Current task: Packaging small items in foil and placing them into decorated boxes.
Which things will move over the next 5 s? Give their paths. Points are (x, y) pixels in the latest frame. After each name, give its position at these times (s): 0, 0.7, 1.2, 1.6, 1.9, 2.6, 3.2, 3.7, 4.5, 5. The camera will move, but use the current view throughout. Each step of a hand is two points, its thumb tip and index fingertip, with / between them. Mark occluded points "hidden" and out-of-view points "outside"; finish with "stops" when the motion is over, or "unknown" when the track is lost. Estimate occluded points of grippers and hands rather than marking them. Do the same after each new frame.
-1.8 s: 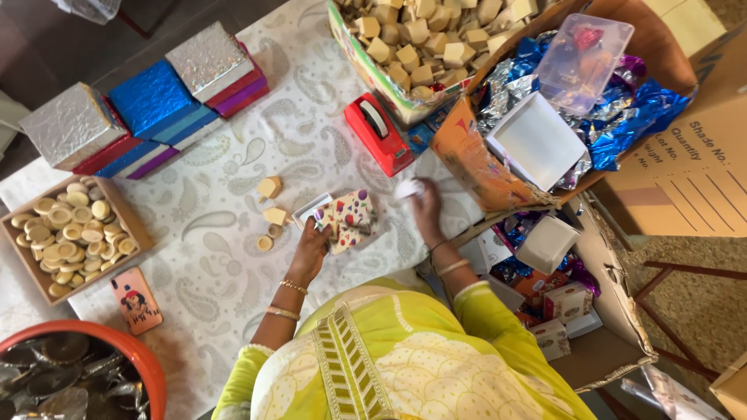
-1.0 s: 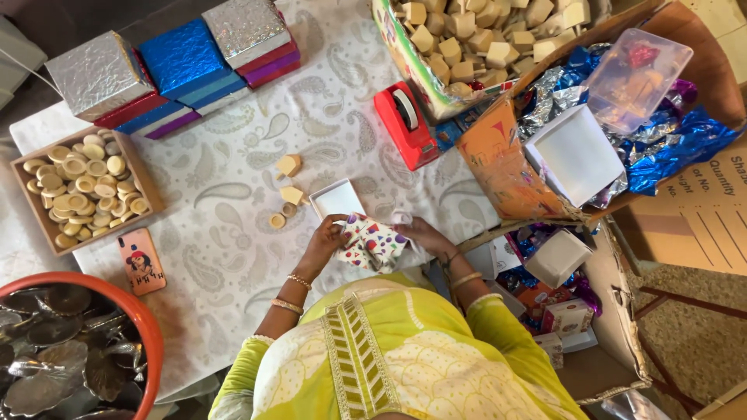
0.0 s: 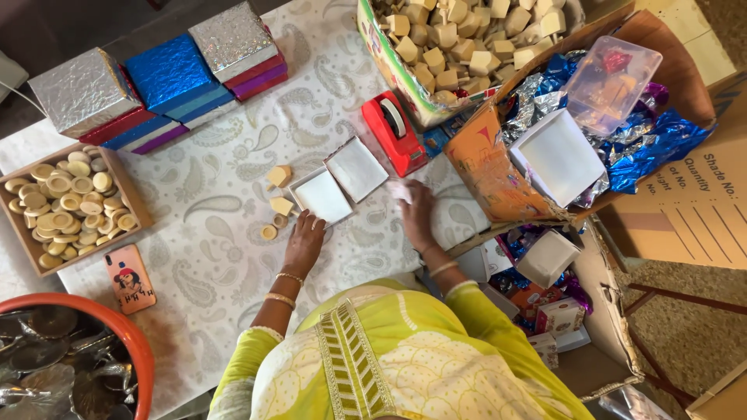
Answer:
small white box base: (321, 197) (321, 197) (321, 197) (310, 195) (305, 202) (305, 202) (305, 202) (306, 187) stops
small white cloth: (399, 190) (432, 164) (435, 188) stops
wooden spinning top: (279, 176) (279, 176) (279, 176) (279, 176) (279, 176) (305, 182) (305, 180) (303, 169) (298, 168) (295, 168)
wooden spinning top: (281, 205) (281, 205) (281, 205) (281, 205) (281, 205) (281, 205) (281, 205) (281, 205) (287, 184) (318, 200)
left hand: (317, 233)/(321, 226) (308, 267)/(298, 245) (299, 262)/(288, 242) (288, 264)/(275, 246) stops
right hand: (400, 199)/(405, 182) (431, 179)/(433, 159) (348, 214)/(344, 200) (329, 214)/(339, 208) (287, 188)/(287, 170) (312, 191)/(301, 173) (315, 187)/(300, 165) (311, 180)/(299, 152) (287, 195)/(275, 173) (327, 208)/(308, 196)

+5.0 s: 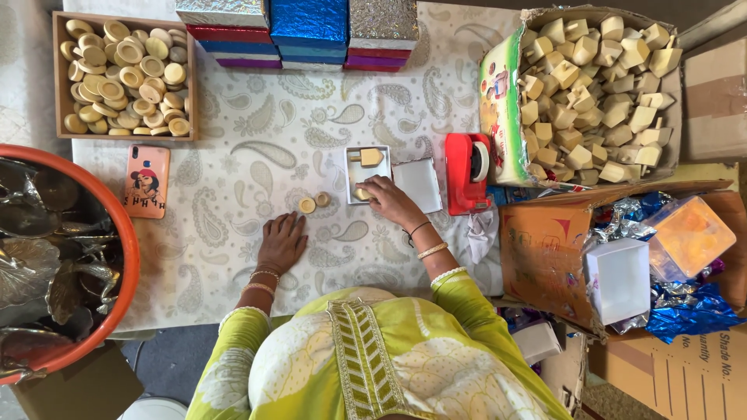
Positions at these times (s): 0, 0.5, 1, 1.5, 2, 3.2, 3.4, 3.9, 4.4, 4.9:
colorful patterned box lid: (418, 186) (418, 186) (418, 186) (418, 186) (418, 186) (418, 186) (418, 186) (423, 184) (423, 180) (366, 164)
light wooden disc: (307, 204) (307, 204) (307, 204) (307, 204) (300, 208) hidden hidden (356, 168) (356, 168) hidden
left hand: (305, 238)/(302, 217) (305, 237)/(302, 217) (305, 236)/(302, 215) (306, 236)/(302, 215) (307, 236)/(303, 217) (308, 236)/(304, 216) (308, 235)/(305, 216) (307, 235)/(303, 215) (305, 232)/(302, 214) (349, 179)/(343, 161)
right hand: (370, 203)/(359, 184) (363, 202)/(353, 183) (358, 203)/(356, 183) (322, 211)/(313, 193) (303, 216)/(298, 199) (356, 173)/(352, 148) (357, 173)/(353, 148) (397, 177)/(404, 170) (419, 210)/(423, 203) (392, 194)/(394, 180)

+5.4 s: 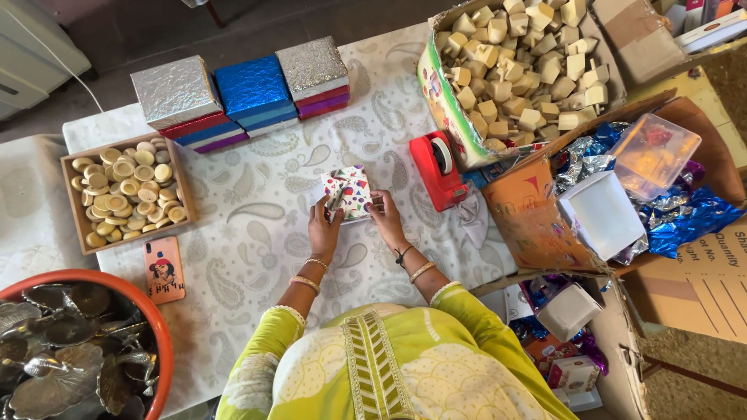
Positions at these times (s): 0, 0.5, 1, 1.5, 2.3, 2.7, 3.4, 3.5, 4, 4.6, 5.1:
small off-white box tray: (568, 312) (568, 312) (568, 312) (568, 312) (568, 312) (568, 312) (568, 312) (574, 308) (590, 345) (631, 360) (631, 360)
left hand: (341, 210)/(328, 196) (340, 211)/(329, 193) (341, 216)/(327, 199) (341, 230)/(342, 220) (333, 227)/(336, 220) (341, 242)/(336, 218) (351, 275)/(354, 254) (350, 275)/(354, 254) stops
right hand: (367, 205)/(370, 194) (364, 209)/(369, 195) (364, 213)/(362, 190) (369, 219)/(360, 198) (395, 257)/(392, 237) (424, 272)/(423, 254) (539, 328)/(554, 319) (539, 322)/(549, 316) (545, 348)/(552, 345) (554, 292)/(564, 288) (547, 312)/(570, 303)

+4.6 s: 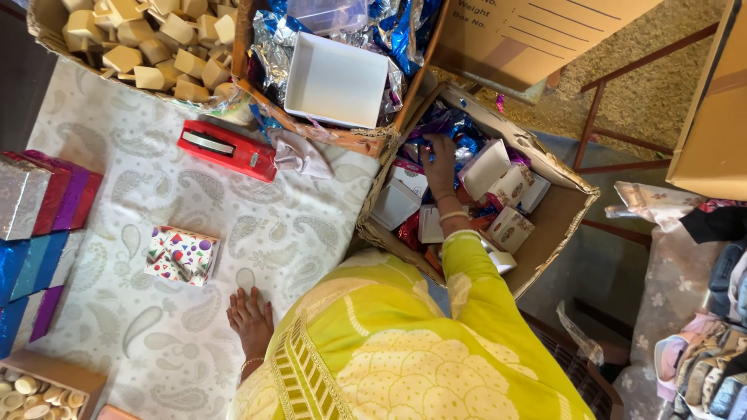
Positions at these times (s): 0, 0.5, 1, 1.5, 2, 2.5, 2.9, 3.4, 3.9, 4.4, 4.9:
right hand: (423, 147)/(426, 137) (442, 160)/(450, 136) (409, 155)/(416, 158) (421, 152)/(429, 136) (433, 172)/(437, 168) (441, 150)/(444, 149) (422, 168)/(420, 159) (418, 152)/(429, 129) (428, 165)/(436, 156) (434, 147)/(454, 108) (439, 155)/(446, 148)

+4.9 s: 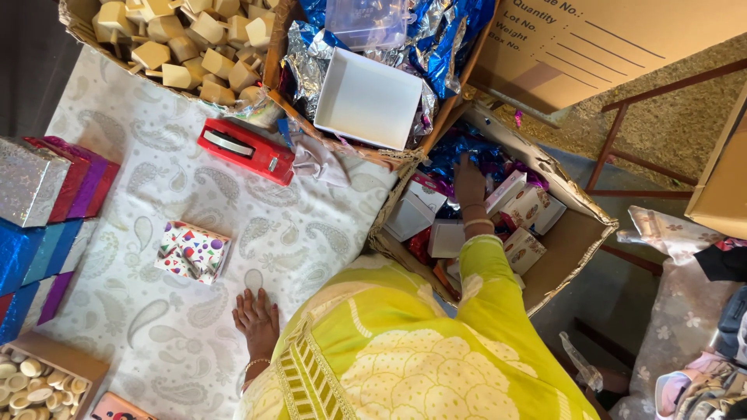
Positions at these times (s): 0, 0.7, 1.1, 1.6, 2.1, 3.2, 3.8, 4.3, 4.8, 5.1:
silver and magenta foil sheet: hidden hidden hidden hidden (462, 149) (478, 160) (420, 232) (319, 202) (273, 239) (267, 260)
left hand: (276, 306)/(261, 288) (275, 308)/(260, 290) (273, 310)/(258, 292) (270, 312)/(253, 296) (275, 301)/(260, 283) (276, 299)/(261, 282) (285, 270)/(284, 262) (308, 251)/(301, 224) (261, 254)/(252, 257) (254, 273)/(247, 282)
right hand: (452, 165)/(460, 158) (458, 174)/(454, 167) (454, 151)/(455, 155) (437, 146)/(437, 134) (465, 162)/(466, 141) (515, 152)/(510, 140) (446, 178)/(428, 199) (338, 181)/(321, 197) (281, 191)/(261, 204) (265, 212)/(250, 208)

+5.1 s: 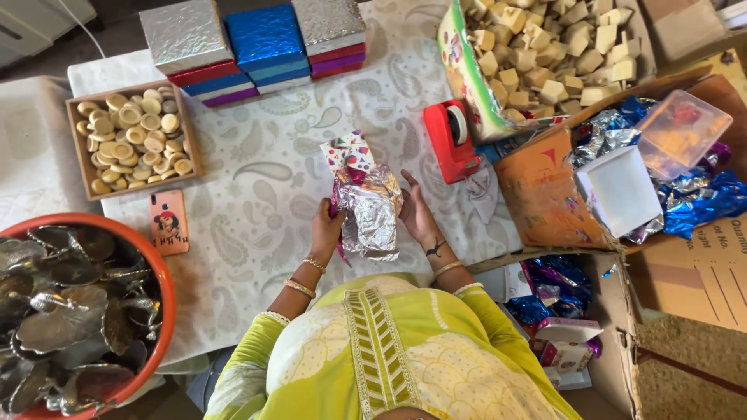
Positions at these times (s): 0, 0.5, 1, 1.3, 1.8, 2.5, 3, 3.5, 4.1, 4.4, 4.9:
silver and magenta foil sheet: (369, 212) (352, 224) (353, 230) (354, 230) (346, 227) (348, 229) (352, 220) (351, 219) (349, 219) (345, 219) (343, 221)
left hand: (344, 210)/(333, 211) (323, 235)/(318, 229) (324, 211)/(314, 200) (318, 208)/(313, 203) (352, 241)/(348, 215) (353, 247)/(332, 207) (353, 248)/(330, 204) (336, 225)/(314, 194) (339, 225)/(328, 202) (343, 224)/(332, 201) (345, 226)/(327, 200)
right hand: (419, 185)/(401, 171) (371, 202)/(379, 184) (356, 204)/(356, 191) (366, 190)/(364, 191) (366, 190)/(368, 189) (355, 189)/(359, 184) (379, 174)/(379, 172) (390, 185)/(397, 179) (371, 205)/(380, 189) (366, 217)/(380, 195) (361, 228)/(365, 218)

